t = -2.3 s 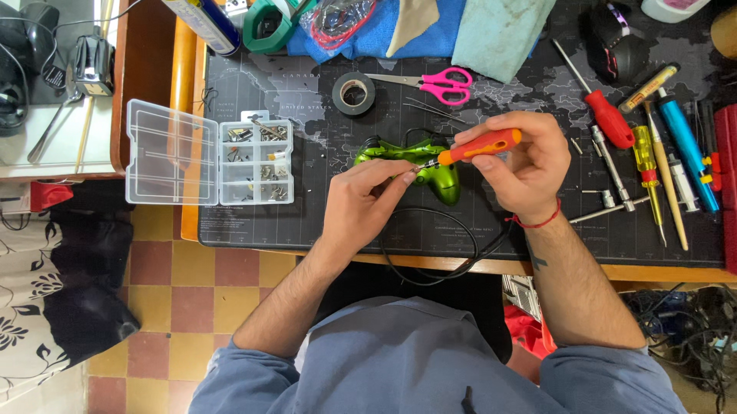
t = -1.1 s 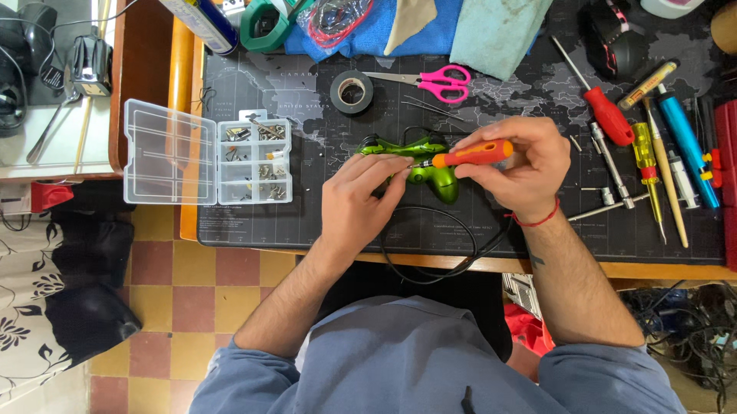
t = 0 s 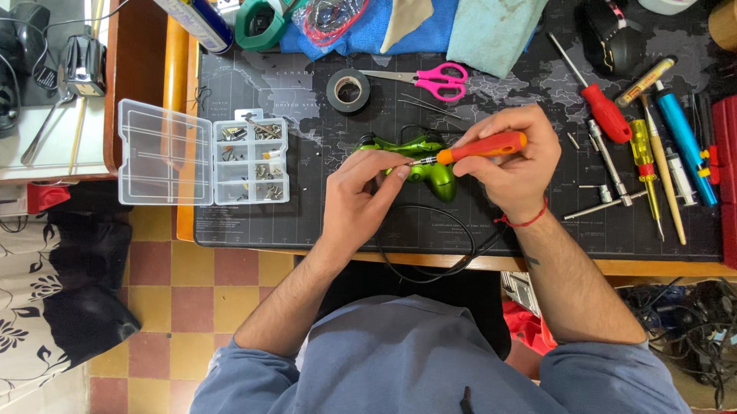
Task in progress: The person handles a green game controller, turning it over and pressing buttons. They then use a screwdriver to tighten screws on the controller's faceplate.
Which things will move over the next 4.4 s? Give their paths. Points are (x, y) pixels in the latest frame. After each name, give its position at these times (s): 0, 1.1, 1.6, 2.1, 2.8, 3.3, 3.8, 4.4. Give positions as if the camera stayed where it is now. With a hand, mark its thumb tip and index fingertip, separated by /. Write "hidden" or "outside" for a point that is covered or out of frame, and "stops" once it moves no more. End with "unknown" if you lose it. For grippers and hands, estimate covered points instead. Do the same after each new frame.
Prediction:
green game controller: (412, 158) (412, 158) (412, 158) (412, 158) (412, 158) (403, 165) (400, 158) (398, 146)
red and orange screwdriver: (477, 148) (484, 144) (479, 149) (469, 162) (487, 140) (489, 132) (466, 95) (449, 129)
left hand: (404, 166)/(412, 159) (406, 166)/(415, 160) (406, 164)/(415, 159) (397, 158)/(405, 154) (379, 146)/(385, 126) (404, 165)/(407, 125) (405, 153)/(402, 148) (402, 153)/(404, 143)
right hand: (444, 167)/(485, 136) (465, 160)/(494, 130) (456, 168)/(488, 136) (435, 175)/(460, 152) (463, 153)/(489, 126) (469, 134)/(484, 99) (442, 112)/(475, 37) (425, 143)/(442, 99)

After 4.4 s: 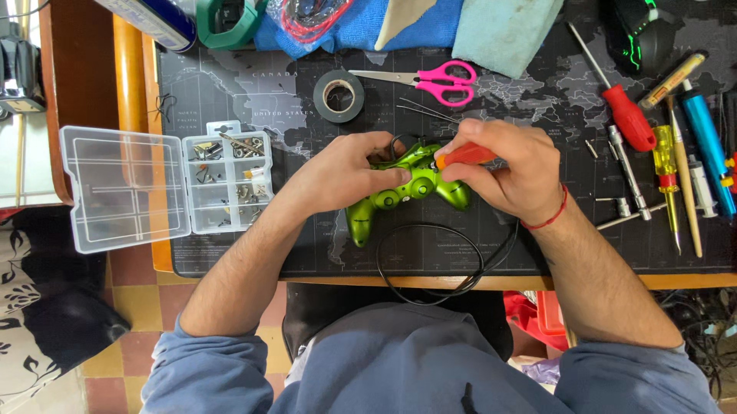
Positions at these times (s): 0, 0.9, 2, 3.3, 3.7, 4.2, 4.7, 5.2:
red and orange screwdriver: (463, 156) (432, 167) (429, 166) (433, 175) (426, 175) (433, 177) (427, 177) (434, 178)
right hand: (434, 170)/(456, 123) (419, 174)/(419, 148) (435, 173)/(435, 171) (434, 177)/(432, 181) (429, 177)/(424, 184) (426, 192)/(439, 185) (426, 183)/(431, 185) (435, 191)/(441, 184)

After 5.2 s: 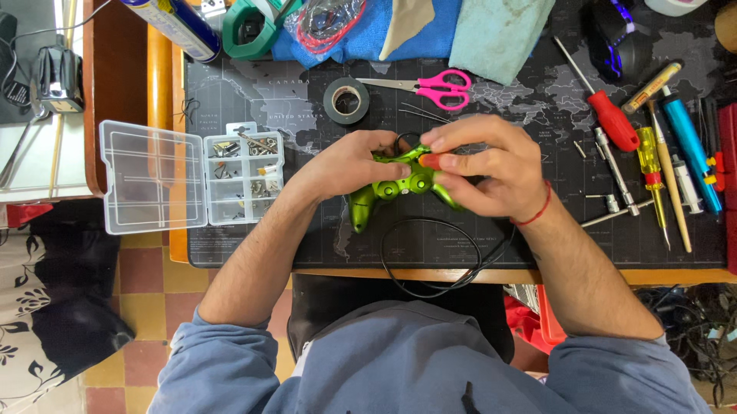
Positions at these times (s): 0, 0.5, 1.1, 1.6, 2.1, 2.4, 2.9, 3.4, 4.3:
red and orange screwdriver: (431, 161) (424, 164) (425, 161) (421, 161) (425, 163) (424, 162) (479, 130) (483, 127) (235, 179)
left hand: (413, 171)/(412, 148) (411, 170)/(411, 153) (409, 172)/(410, 154) (408, 171)/(411, 153) (408, 170)/(409, 152) (408, 171)/(408, 154) (407, 172)/(410, 139) (404, 163)/(406, 115) (196, 230)/(211, 224)
right hand: (432, 173)/(437, 165) (416, 169)/(427, 171) (420, 168)/(429, 164) (415, 169)/(425, 159) (425, 166)/(432, 163) (425, 164)/(431, 162) (478, 140)/(509, 114) (476, 136)/(506, 99) (233, 191)/(229, 163)

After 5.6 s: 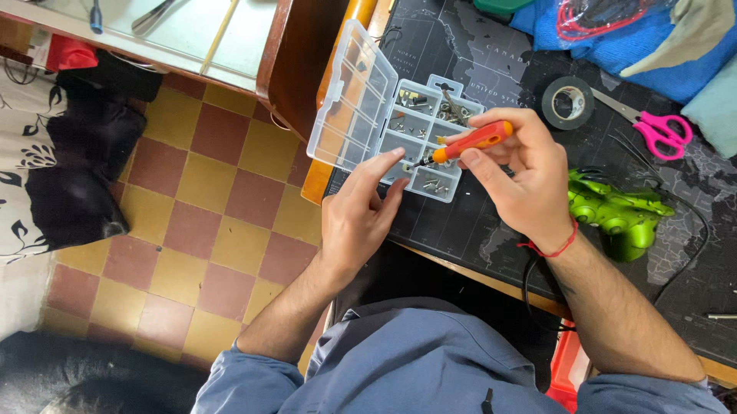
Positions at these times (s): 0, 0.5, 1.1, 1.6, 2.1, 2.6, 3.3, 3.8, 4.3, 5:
red and orange screwdriver: (469, 143) (470, 148) (570, 158) (729, 207) (717, 220) (724, 228) (729, 229) (723, 224) (709, 217) (688, 233)
left hand: (402, 181)/(400, 154) (395, 174)/(397, 148) (447, 173)/(469, 165) (587, 191)/(599, 164) (599, 199)/(613, 163) (607, 203)/(619, 169) (608, 204)/(620, 171) (610, 205)/(634, 182) (609, 202)/(640, 181) (567, 232)/(551, 194)
right hand: (463, 152)/(473, 126) (463, 157)/(473, 132) (564, 166)/(578, 137) (729, 214)/outside (705, 226)/outside (707, 232)/outside (714, 232)/outside (705, 225)/outside (683, 222)/outside (663, 232)/(705, 209)

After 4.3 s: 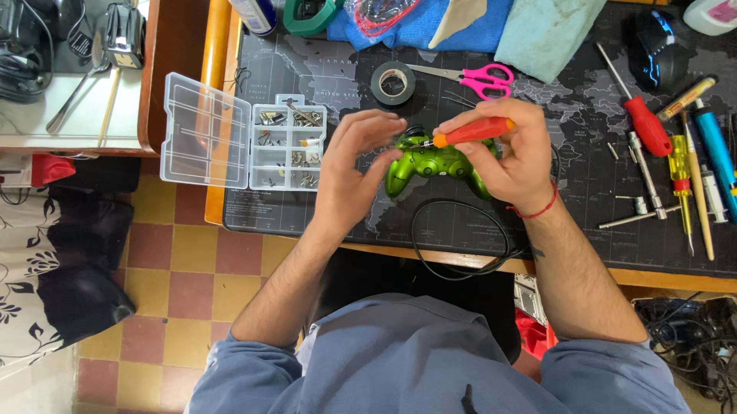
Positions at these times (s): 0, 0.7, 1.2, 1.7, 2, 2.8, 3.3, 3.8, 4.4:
red and orange screwdriver: (471, 132) (460, 150) (440, 159) (427, 159) (413, 153) (407, 152) (405, 150) (413, 150) (411, 152)
left hand: (399, 146)/(398, 121) (413, 185)/(403, 158) (415, 184)/(403, 160) (417, 188)/(405, 163) stops
right hand: (459, 143)/(481, 107) (447, 156)/(459, 127) (430, 164)/(435, 146) (421, 161)/(418, 146) (418, 157)/(411, 149) (410, 158)/(401, 156) (408, 149)/(404, 147) (409, 166)/(407, 158) (407, 155)/(414, 153)

